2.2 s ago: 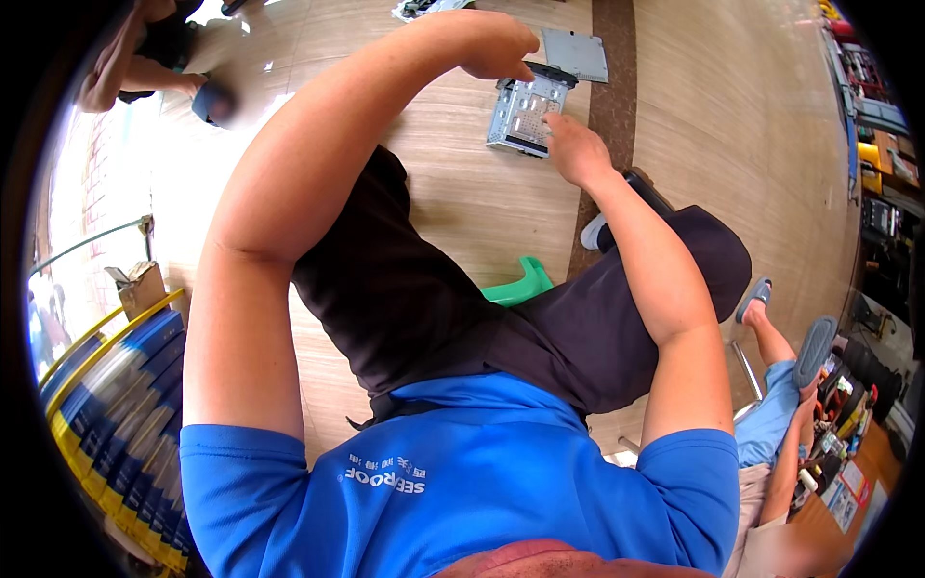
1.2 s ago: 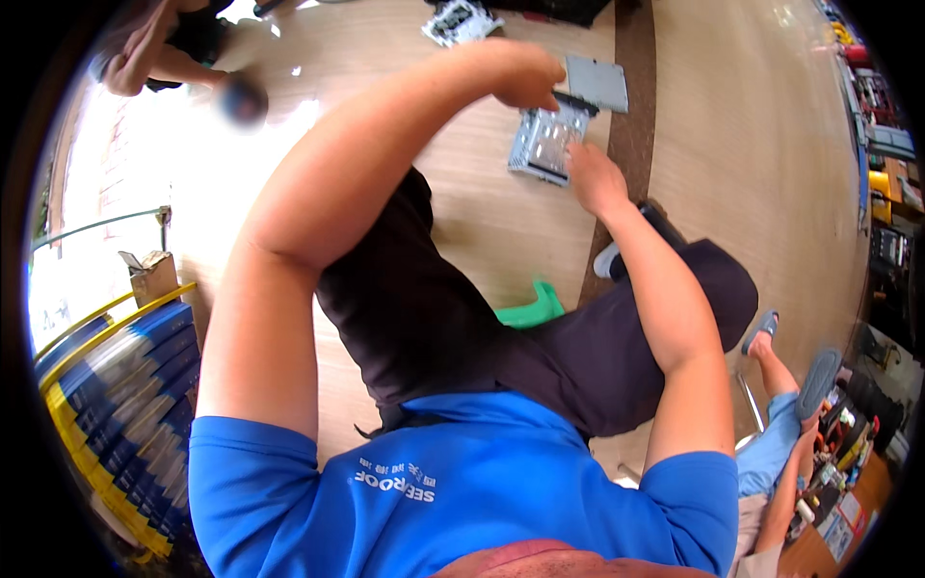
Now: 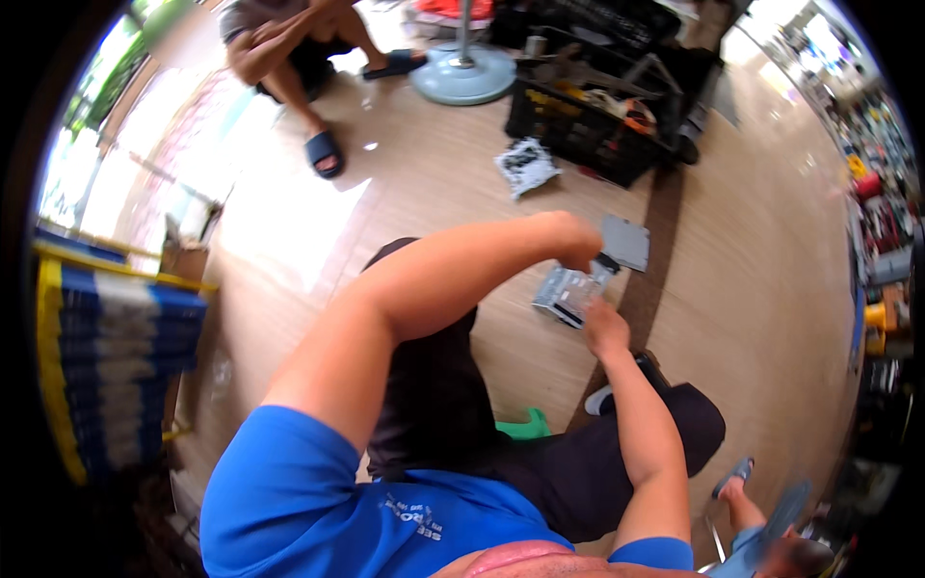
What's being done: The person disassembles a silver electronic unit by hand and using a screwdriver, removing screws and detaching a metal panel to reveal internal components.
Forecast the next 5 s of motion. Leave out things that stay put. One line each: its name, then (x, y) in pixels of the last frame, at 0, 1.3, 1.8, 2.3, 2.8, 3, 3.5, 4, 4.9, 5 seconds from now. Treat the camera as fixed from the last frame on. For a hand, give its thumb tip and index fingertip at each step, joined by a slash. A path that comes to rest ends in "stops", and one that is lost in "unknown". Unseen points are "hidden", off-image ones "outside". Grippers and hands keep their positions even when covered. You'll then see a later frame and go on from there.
green-handled screwdriver: hidden (591, 314) hidden hidden hidden (597, 303) (629, 287) (651, 305) (641, 287) (644, 287)
left hand: (585, 277)/(578, 260) (591, 277)/(584, 261) (588, 275)/(581, 261) (586, 265)/(587, 244) (584, 260)/(577, 245) (583, 260)/(582, 243) (578, 273)/(594, 260) (594, 281)/(591, 277) (603, 280)/(600, 276) (603, 280)/(600, 275)
right hand: (587, 311)/(592, 306) (590, 315)/(593, 301) (591, 315)/(593, 299) (589, 313)/(594, 302) (588, 309)/(593, 300) (593, 307)/(598, 298) (625, 283)/(632, 270) (639, 287)/(644, 273) stops

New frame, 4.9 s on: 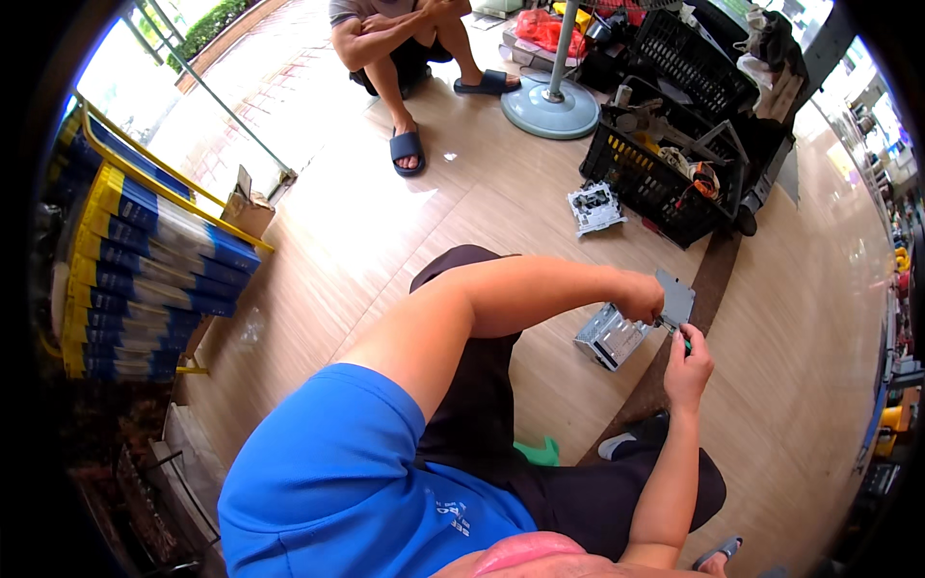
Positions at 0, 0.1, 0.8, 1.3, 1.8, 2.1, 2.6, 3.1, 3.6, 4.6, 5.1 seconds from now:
left hand: (647, 325)/(644, 320) (647, 325)/(644, 320) (648, 318)/(647, 316) (648, 315)/(648, 313) (647, 304)/(644, 306) (644, 310)/(645, 310) (649, 309)/(650, 308) (658, 305)/(653, 305) (663, 302)/(661, 304) (658, 302)/(655, 304) (658, 305)/(653, 307)
right hand: (682, 333)/(685, 325) (681, 334)/(684, 326) (682, 331)/(685, 323) (680, 330)/(682, 324) (682, 332)/(684, 325) (681, 332)/(684, 326) (682, 333)/(684, 327) (685, 341)/(689, 332) (676, 344)/(683, 331) (667, 346)/(672, 328) (666, 346)/(671, 327)

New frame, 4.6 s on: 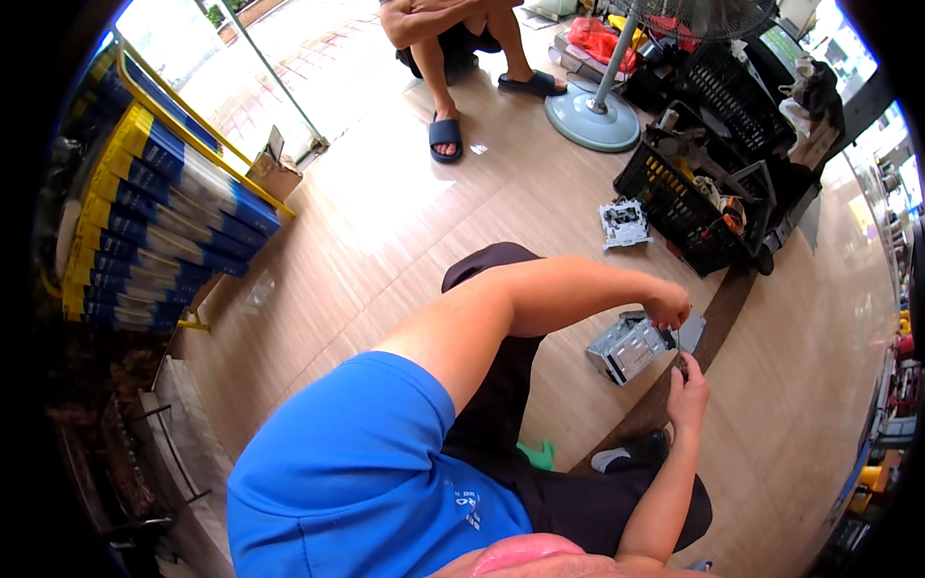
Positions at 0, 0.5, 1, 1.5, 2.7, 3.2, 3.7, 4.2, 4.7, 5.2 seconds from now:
green-handled screwdriver: (681, 360) (679, 363) (678, 365) (704, 362) (701, 381) (715, 374) (718, 375) (708, 377) (803, 374) (775, 376)
left hand: (674, 330)/(669, 331) (673, 332)/(668, 334) (674, 333)/(666, 335) (668, 223)/(670, 224) (685, 316)/(670, 324) (700, 346)/(679, 355) (711, 345)/(688, 362) (707, 352)/(681, 365) (665, 438)/(635, 428) (672, 422)/(643, 409)
right hand: (676, 373)/(682, 356) (675, 373)/(682, 355) (673, 374)/(679, 359) (697, 358)/(700, 350) (687, 369)/(684, 357) (698, 354)/(698, 341) (703, 356)/(703, 349) (701, 360)/(700, 356) (792, 363)/(802, 344) (777, 361)/(786, 340)

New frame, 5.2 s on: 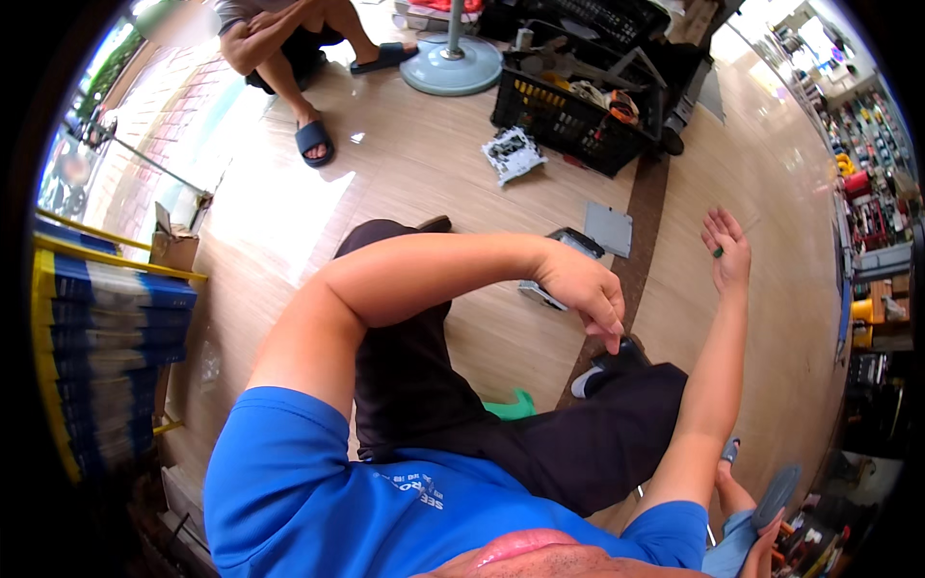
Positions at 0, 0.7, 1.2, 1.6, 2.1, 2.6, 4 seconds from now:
left hand: (620, 333)/(584, 330) (618, 326)/(586, 327) (618, 323)/(588, 328) (619, 321)/(603, 332) (617, 320)/(607, 329) (620, 315)/(610, 323) (643, 252)/(634, 270)
right hand: (719, 233)/(721, 210) (719, 243)/(720, 223) (719, 237)/(719, 217) (718, 236)/(718, 219) (719, 232)/(719, 216) (715, 235)/(715, 218) (683, 239)/(678, 219)

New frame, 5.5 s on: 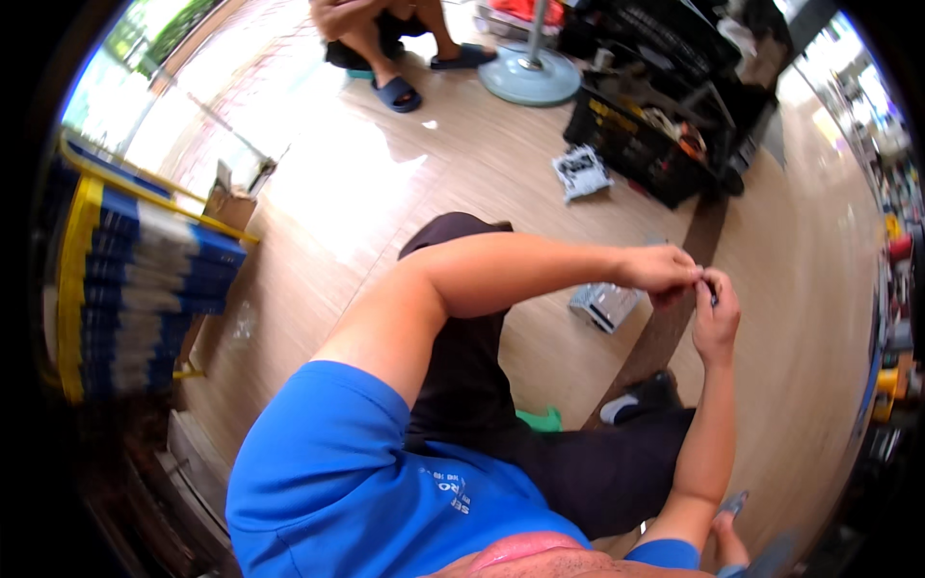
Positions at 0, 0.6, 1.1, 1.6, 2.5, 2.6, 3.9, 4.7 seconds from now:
green-handled screwdriver: (713, 296) (767, 280) (765, 289) (734, 256) (710, 287) (708, 287) (662, 292) (727, 311)
left hand: (700, 270)/(684, 292) (644, 241)/(633, 231) (653, 261)/(655, 242) (638, 291)/(645, 275) (626, 298)/(631, 283) (620, 297)/(624, 282) (600, 294)/(593, 280) (622, 283)/(618, 267)
right hand: (702, 279)/(702, 274) (748, 268)/(745, 266) (749, 276)/(747, 272) (749, 288)/(748, 281) (698, 289)/(700, 292) (695, 290)/(697, 294) (651, 287)/(651, 288) (703, 300)/(702, 299)

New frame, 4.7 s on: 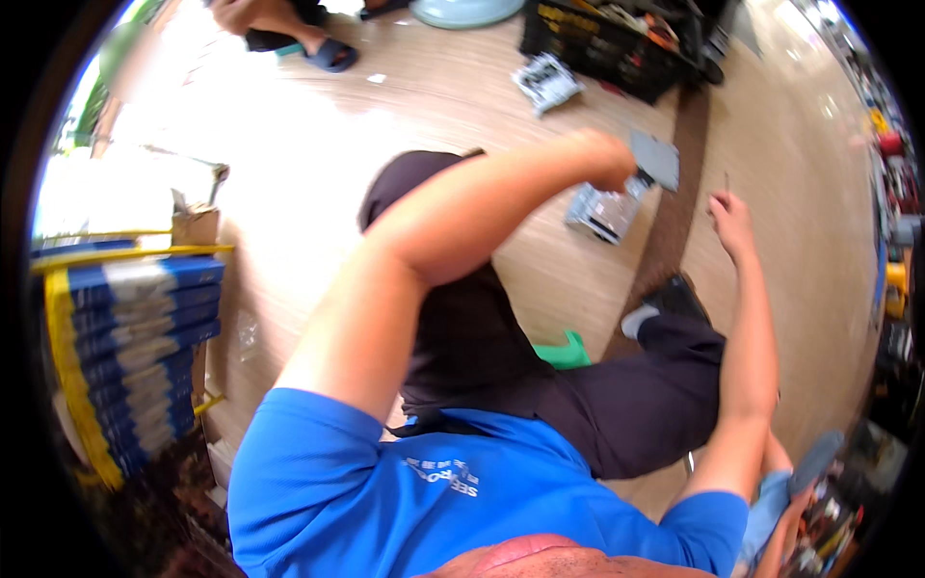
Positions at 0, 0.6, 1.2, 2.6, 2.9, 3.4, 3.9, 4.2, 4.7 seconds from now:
green-handled screwdriver: (727, 192) (670, 138) (697, 186) (605, 196) (605, 177) (643, 138) (737, 137) (732, 132) (719, 126)
perforated silver metal panel: (613, 212) (613, 212) (613, 212) (589, 194) (602, 179) (654, 149) (744, 142) (728, 138) (715, 133)
left hand: (606, 179)/(598, 162) (566, 162)/(554, 159) (586, 180)/(583, 181) (596, 192)/(595, 188) (554, 174)/(550, 173) (598, 133)/(596, 132) (784, 145)/(797, 140) (733, 565)/(800, 520) (695, 573)/(748, 560)
right hand: (699, 183)/(697, 182) (689, 180)/(688, 171) (697, 199)/(697, 189) (606, 199)/(603, 197) (609, 183)/(609, 182) (643, 158)/(641, 155) (728, 152)/(725, 141) (726, 140)/(720, 137) (711, 134)/(707, 134)

